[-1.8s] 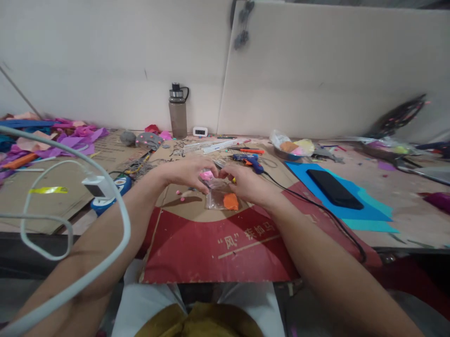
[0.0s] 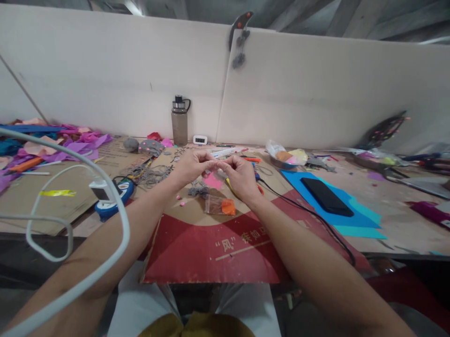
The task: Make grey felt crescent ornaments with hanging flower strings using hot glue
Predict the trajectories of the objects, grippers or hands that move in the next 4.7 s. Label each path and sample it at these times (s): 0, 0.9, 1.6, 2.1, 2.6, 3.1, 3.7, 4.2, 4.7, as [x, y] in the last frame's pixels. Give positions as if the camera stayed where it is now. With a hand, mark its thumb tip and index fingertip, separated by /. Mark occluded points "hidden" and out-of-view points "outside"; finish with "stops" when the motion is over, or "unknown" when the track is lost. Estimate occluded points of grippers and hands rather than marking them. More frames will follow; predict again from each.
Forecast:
clear bag of pink clay: [212, 178] [213, 181] [212, 187] stops
clear bag of orange clay: [224, 207] [224, 207] [224, 207] [234, 170] [217, 167] [205, 160] [213, 170] stops
left hand: [221, 163]/[216, 168] [217, 164]/[211, 171] [215, 174]/[213, 172] [210, 152]/[206, 169] [213, 156]/[210, 168] [211, 152]/[202, 164] [220, 163]/[214, 169] [217, 159]/[213, 168] [220, 163]/[215, 171]
right hand: [218, 162]/[221, 169] [222, 167]/[225, 174] [220, 201]/[223, 196] [229, 174]/[228, 169] [219, 169]/[221, 163] [202, 166]/[209, 169] [211, 169]/[219, 171] [213, 164]/[216, 169] [217, 163]/[220, 171]

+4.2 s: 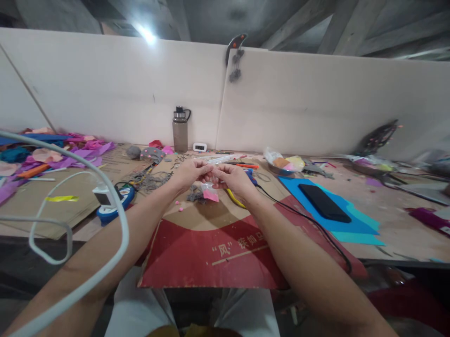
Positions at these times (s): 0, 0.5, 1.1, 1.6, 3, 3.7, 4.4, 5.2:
left hand: [214, 166]/[211, 174] [217, 169]/[213, 177] [208, 175]/[206, 179] [210, 173]/[206, 178] [213, 170]/[211, 171] [213, 169]/[212, 169] [211, 166]/[212, 170] [216, 170]/[213, 177]
right hand: [211, 171]/[214, 176] [214, 169]/[217, 177] [218, 173]/[221, 175] [221, 172]/[222, 171] [219, 174]/[211, 174] [214, 176]/[214, 181] [212, 173]/[211, 177] [210, 176]/[211, 179]

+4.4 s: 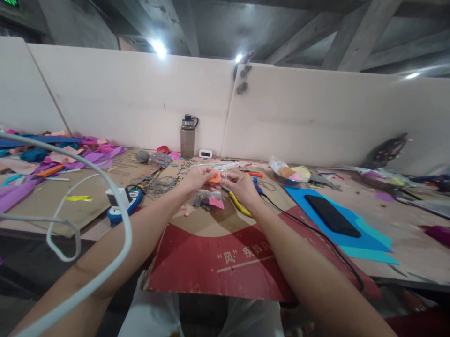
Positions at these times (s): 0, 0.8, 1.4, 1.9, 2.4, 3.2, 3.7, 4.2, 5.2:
clear bag of orange clay: [216, 179] [217, 182] [217, 181] [215, 178] [212, 177] [221, 201] [218, 217] stops
small orange clay ball: hidden hidden hidden hidden hidden [237, 167] [206, 178] hidden hidden
left hand: [218, 173]/[219, 176] [224, 177]/[220, 184] [222, 174]/[218, 183] [216, 168]/[214, 175] [214, 169]/[212, 175] [219, 194]/[222, 194] [192, 148]/[216, 156] [178, 147]/[203, 146] [175, 146]/[202, 141]
right hand: [219, 180]/[218, 183] [217, 182]/[218, 185] [218, 183]/[216, 183] [221, 179]/[218, 179] [230, 176]/[230, 177] [240, 166]/[238, 168] [207, 180]/[201, 173] [191, 194]/[187, 175] [186, 198]/[187, 171]

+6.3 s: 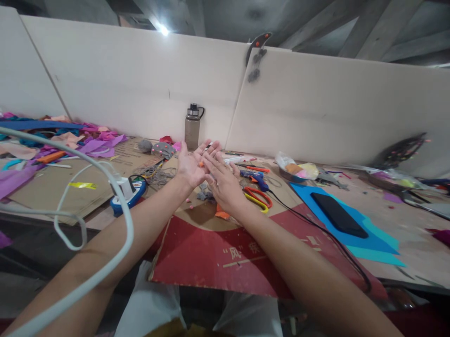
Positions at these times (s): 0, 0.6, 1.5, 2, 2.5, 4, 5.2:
clear bag of orange clay: [223, 213] [223, 213] [223, 213] [223, 213] [223, 213] [222, 177] [222, 174]
small orange clay ball: [200, 164] [203, 174] [193, 194] stops
left hand: [184, 139]/[210, 138] [178, 136]/[197, 139] [187, 137]/[196, 137] [190, 138]/[198, 138] [215, 152]/[215, 158] [225, 173]/[221, 176] [225, 168]/[220, 167]
right hand: [206, 175]/[202, 159] [204, 176]/[203, 175] [195, 194]/[193, 193] [197, 190]/[192, 190] [234, 178]/[229, 181] [235, 169]/[236, 167] [228, 170]/[228, 173]

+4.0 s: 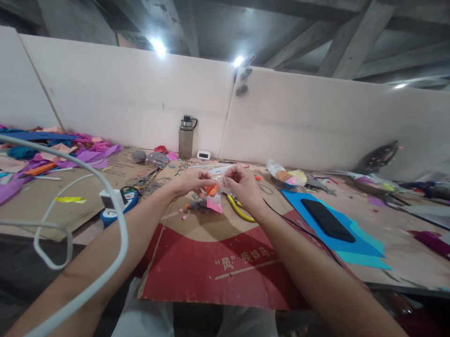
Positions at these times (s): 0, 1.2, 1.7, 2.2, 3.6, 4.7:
left hand: [217, 183]/[213, 186] [218, 178]/[213, 177] [219, 176]/[214, 178] [220, 181]/[216, 180] [220, 183]/[216, 179] [186, 145]/[209, 154]
right hand: [227, 179]/[228, 177] [220, 180]/[220, 183] [219, 183]/[218, 178] [220, 182]/[220, 183] [221, 185]/[223, 187] [195, 191]/[193, 175]

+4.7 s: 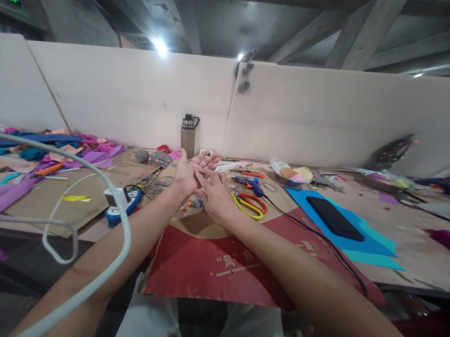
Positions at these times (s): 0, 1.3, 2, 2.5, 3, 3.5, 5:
left hand: [187, 143]/[209, 152] [170, 142]/[197, 143] [170, 147]/[193, 149] [170, 148]/[182, 152] [182, 149]/[189, 155] [216, 184]/[214, 183] [221, 171]/[216, 176]
right hand: [196, 189]/[194, 173] [185, 200]/[184, 175] [195, 176]/[192, 170] [194, 194]/[187, 194] unknown

